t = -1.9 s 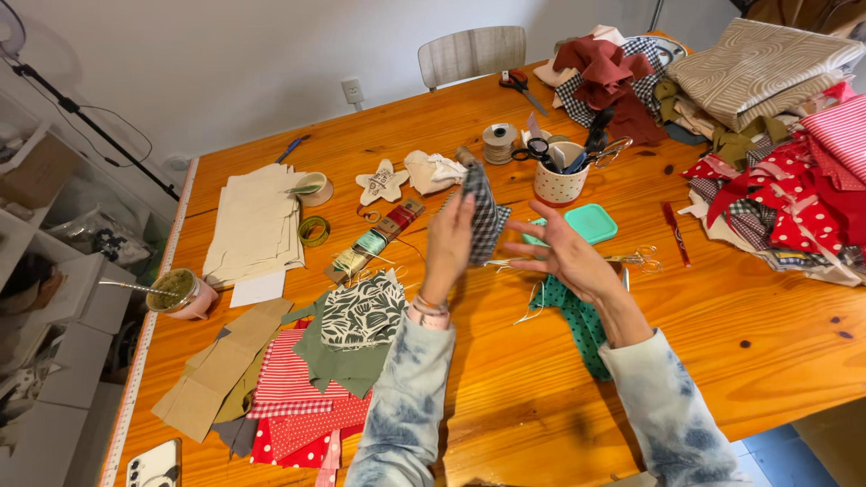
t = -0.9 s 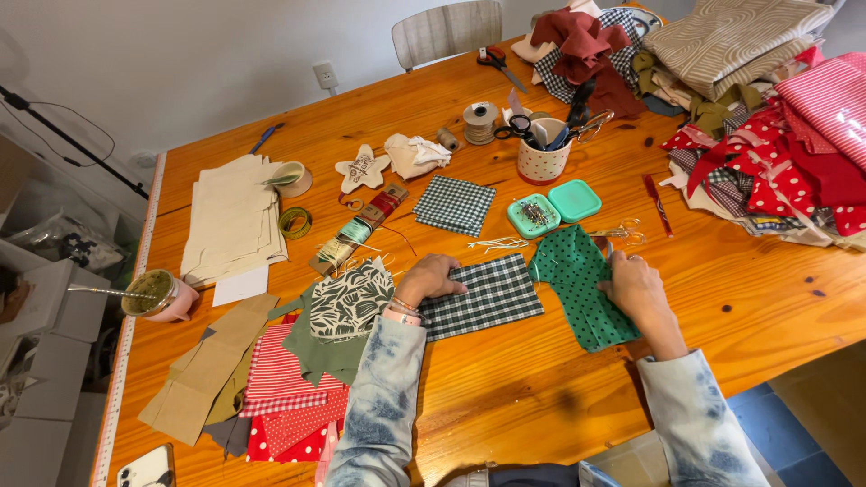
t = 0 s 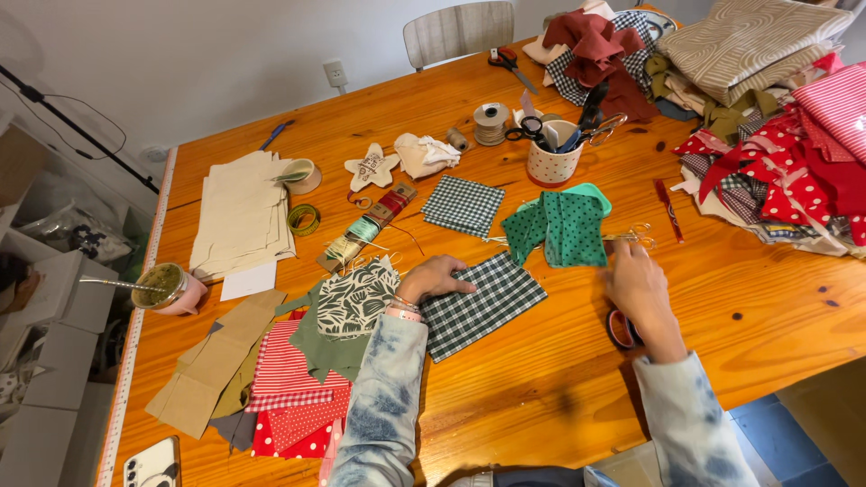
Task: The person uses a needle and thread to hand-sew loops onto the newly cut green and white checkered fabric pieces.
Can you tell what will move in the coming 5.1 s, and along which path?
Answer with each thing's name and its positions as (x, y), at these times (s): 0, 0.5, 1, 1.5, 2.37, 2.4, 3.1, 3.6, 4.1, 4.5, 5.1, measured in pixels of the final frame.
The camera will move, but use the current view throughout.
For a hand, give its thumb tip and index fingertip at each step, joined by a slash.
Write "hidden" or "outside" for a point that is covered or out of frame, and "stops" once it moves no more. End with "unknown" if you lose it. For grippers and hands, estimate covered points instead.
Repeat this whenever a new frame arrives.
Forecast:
dark green large-check fabric piece: (482, 303) (480, 290) (469, 269) (466, 273) (460, 266) (459, 262) (452, 204) (469, 212) (474, 224) (477, 234) (477, 240)
large scissors with black and orange handles: (621, 318) (642, 305) (576, 315) (540, 297) (535, 296) (535, 294) (572, 269) (566, 253) (538, 262) (534, 265) (522, 266)
left hand: (472, 287)/(464, 281) (485, 264)/(492, 255) (455, 243)/(469, 233) (461, 248)/(475, 231) (451, 236)/(463, 230) (450, 232)/(462, 227) (433, 205)/(429, 182) (448, 210)/(445, 186) (469, 211)/(464, 193) (481, 245)/(469, 228) (488, 243)/(482, 224)
right hand: (603, 274)/(615, 252) (639, 339)/(656, 316) (593, 347)/(563, 324) (577, 315)/(534, 308) (569, 320)/(523, 311) (570, 319)/(522, 310) (621, 291)/(542, 281) (581, 259)/(536, 261) (599, 287)/(511, 279) (580, 279)/(509, 281) (570, 276)/(497, 287)

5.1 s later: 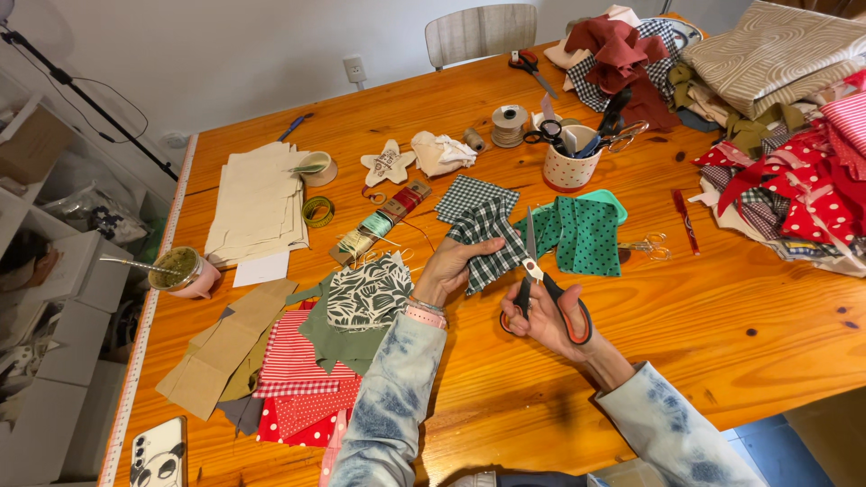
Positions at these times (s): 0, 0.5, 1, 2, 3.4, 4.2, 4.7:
dark green large-check fabric piece: (490, 243) (486, 240) (494, 245) (504, 239) (516, 256) (515, 243) (519, 245)
large scissors with black and orange handles: (534, 272) (532, 273) (536, 273) (548, 278) (555, 269) (553, 267) (562, 253)
left hand: (500, 247)/(495, 228) (497, 247)/(490, 228) (509, 261)/(503, 236) (487, 224)/(496, 208) (535, 249)/(507, 223) (509, 228)/(512, 215) (519, 233)/(525, 224)
right hand: (583, 285)/(508, 292) (569, 291)/(513, 302) (574, 290)/(513, 298) (573, 294)/(530, 295) (580, 295)/(516, 265) (574, 300)/(534, 279) (600, 294)/(536, 271)

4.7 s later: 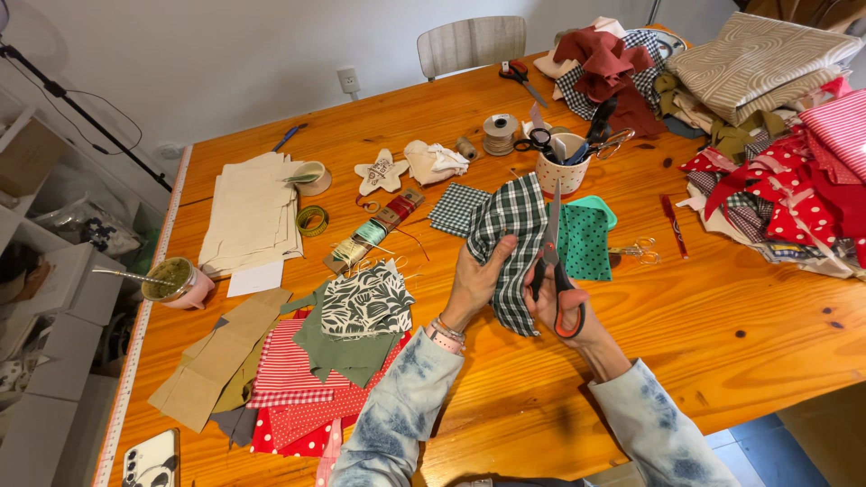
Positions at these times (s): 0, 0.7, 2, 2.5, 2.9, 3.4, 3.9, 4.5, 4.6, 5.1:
dark green large-check fabric piece: (510, 249) (507, 255) (468, 285) (470, 287) (490, 321) (509, 329) (457, 297) (440, 278) stops
green polka-dot fabric: (582, 241) (582, 241) (582, 241) (582, 241) (569, 237) (608, 224) (629, 232) stops
large scissors with black and orange handles: (552, 256) (554, 249) (622, 293) (701, 300) stops
small green gingham square: (457, 210) (457, 210) (457, 210) (457, 210) (457, 210) (457, 210) (457, 210) (476, 208) (476, 205) (498, 262)
short white string piece: hidden hidden (533, 278) (533, 278) (533, 278) (533, 278) (561, 287) (557, 289) (556, 286) (567, 256)
left hand: (510, 238)/(516, 229) (511, 245)/(516, 239) (474, 258)/(443, 273) (466, 257)/(453, 278) (487, 303)/(509, 300) (513, 312)/(527, 291) (445, 283)/(451, 265) (461, 229)/(472, 217) (464, 216)/(472, 212) (458, 254)/(470, 248)
right hand: (591, 296)/(529, 274) (597, 285)/(528, 269) (627, 329)/(617, 287) (705, 328)/(708, 302) (552, 267)/(530, 238) (622, 214)/(619, 196) (549, 274)/(547, 268) (552, 272)/(549, 271) (551, 271)/(547, 268) (560, 243)/(554, 237)

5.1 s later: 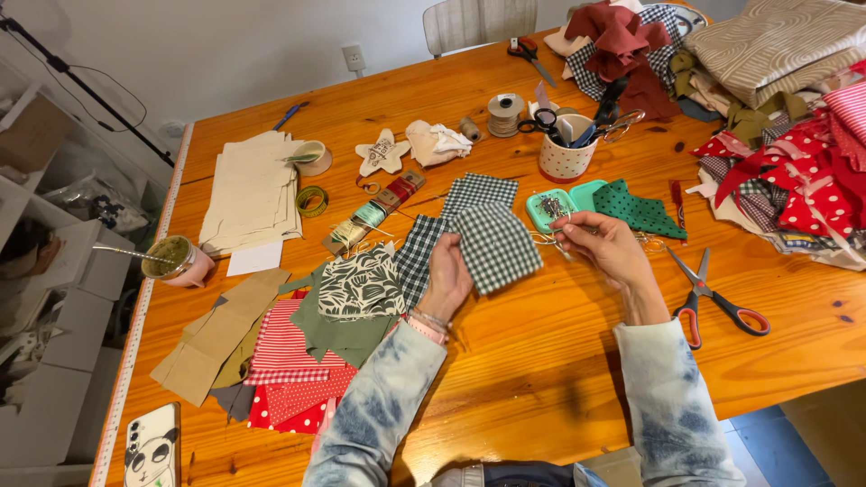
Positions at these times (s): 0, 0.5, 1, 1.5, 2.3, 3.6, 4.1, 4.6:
small green gingham square: (497, 248) (504, 301) (531, 306) (531, 306) (523, 303) stops
short white string piece: (559, 243) (557, 275) (553, 250) (534, 275) hidden hidden hidden hidden
left hand: (458, 238)/(471, 232) (500, 283)/(505, 267) (546, 265)/(548, 248) (536, 271)/(535, 292) (509, 265)/(509, 259) (513, 255)/(506, 257) (521, 270)/(519, 266) (526, 272)/(523, 263)
right hand: (562, 229)/(557, 222) (536, 266)/(535, 256) (550, 239)/(548, 238) (524, 280)/(516, 259) (529, 294)/(530, 294) (533, 271)/(531, 270) (536, 261)/(532, 258) (533, 279)/(520, 275)

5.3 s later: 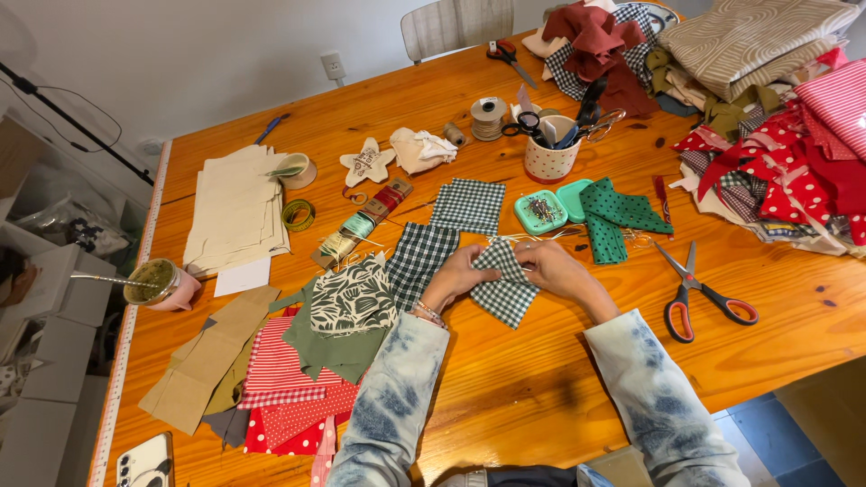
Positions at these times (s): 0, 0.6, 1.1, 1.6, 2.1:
small green gingham square: (505, 283) (508, 284) (510, 267) (497, 260) (490, 252)
left hand: (506, 277)/(500, 263) (506, 278)/(500, 275) (519, 260)/(512, 258) (492, 253)/(480, 253) (496, 236)/(482, 240)
right hand: (513, 276)/(504, 270) (524, 261)/(512, 259) (513, 251)/(513, 225) (543, 201)/(548, 192) (526, 186)/(525, 182)

